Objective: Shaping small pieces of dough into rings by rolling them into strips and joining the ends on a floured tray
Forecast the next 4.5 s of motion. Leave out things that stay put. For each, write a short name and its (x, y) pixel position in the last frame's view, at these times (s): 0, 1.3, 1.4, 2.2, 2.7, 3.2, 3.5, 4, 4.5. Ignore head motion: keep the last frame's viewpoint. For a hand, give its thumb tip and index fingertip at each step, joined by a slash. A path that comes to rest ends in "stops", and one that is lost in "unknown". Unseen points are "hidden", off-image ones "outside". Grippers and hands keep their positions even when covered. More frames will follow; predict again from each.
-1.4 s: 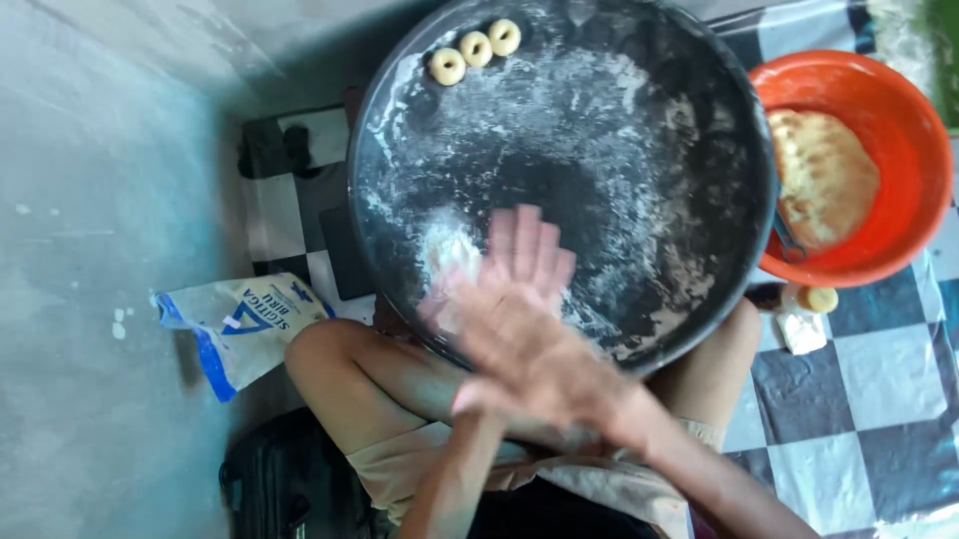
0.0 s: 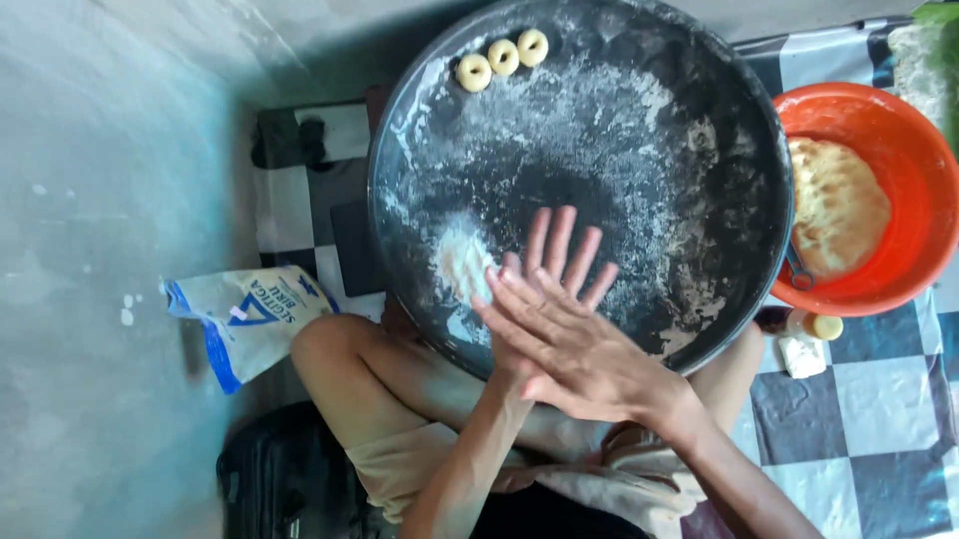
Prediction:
small dough ball: hidden (552, 335) (561, 323) (545, 317) (548, 329) stops
left hand: (506, 262)/(542, 213) (480, 283)/(496, 234) (519, 299)/(532, 258) (549, 344)/(535, 297) (543, 352)/(532, 313) (550, 356)/(540, 312) (552, 353)/(544, 313) (551, 352)/(537, 313) (542, 351)/(534, 321)
right hand: (523, 368)/(482, 291) (542, 365)/(551, 320) (555, 354)/(564, 308) (582, 335)/(581, 322) (579, 347)/(574, 330) (576, 353)/(572, 338) (573, 353)/(573, 338) (570, 360)/(570, 343) (564, 368)/(565, 349)

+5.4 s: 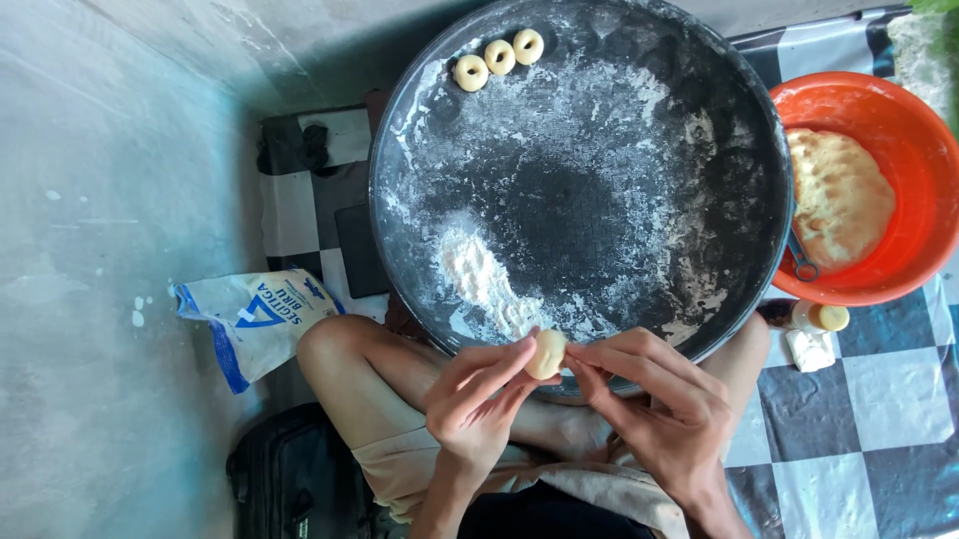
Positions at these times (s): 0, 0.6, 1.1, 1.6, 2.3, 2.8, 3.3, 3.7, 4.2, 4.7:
small dough ball: (545, 353) (548, 359) (542, 358) (545, 347) (547, 345) (541, 336) (563, 319) (553, 326) (545, 333) hidden
left hand: (548, 369)/(524, 343) (553, 392)/(522, 332) (552, 388)/(517, 341) (548, 377)/(520, 337) (544, 368)/(529, 341) (532, 360)/(506, 317) (536, 337)/(554, 309) (539, 340)/(551, 328) (497, 320)/(538, 286) (461, 366)/(458, 268)
right hand: (575, 372)/(575, 354) (576, 390)/(574, 365) (574, 396)/(569, 371) (581, 381)/(574, 366) (565, 381)/(567, 362) (571, 366)/(567, 342) (560, 350)/(568, 298) (563, 356)/(561, 307) (554, 352)/(555, 323) (496, 371)/(459, 272)

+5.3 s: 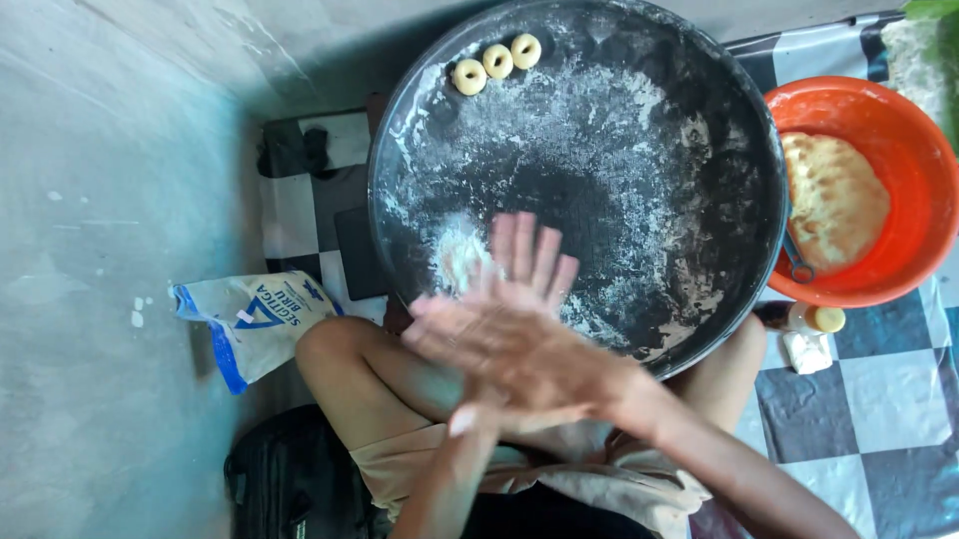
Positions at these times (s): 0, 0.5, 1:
left hand: (500, 262)/(530, 222) (491, 296)/(546, 244) (487, 285)/(543, 238)
right hand: (462, 412)/(415, 325) (473, 348)/(453, 259) (463, 424)/(432, 328)

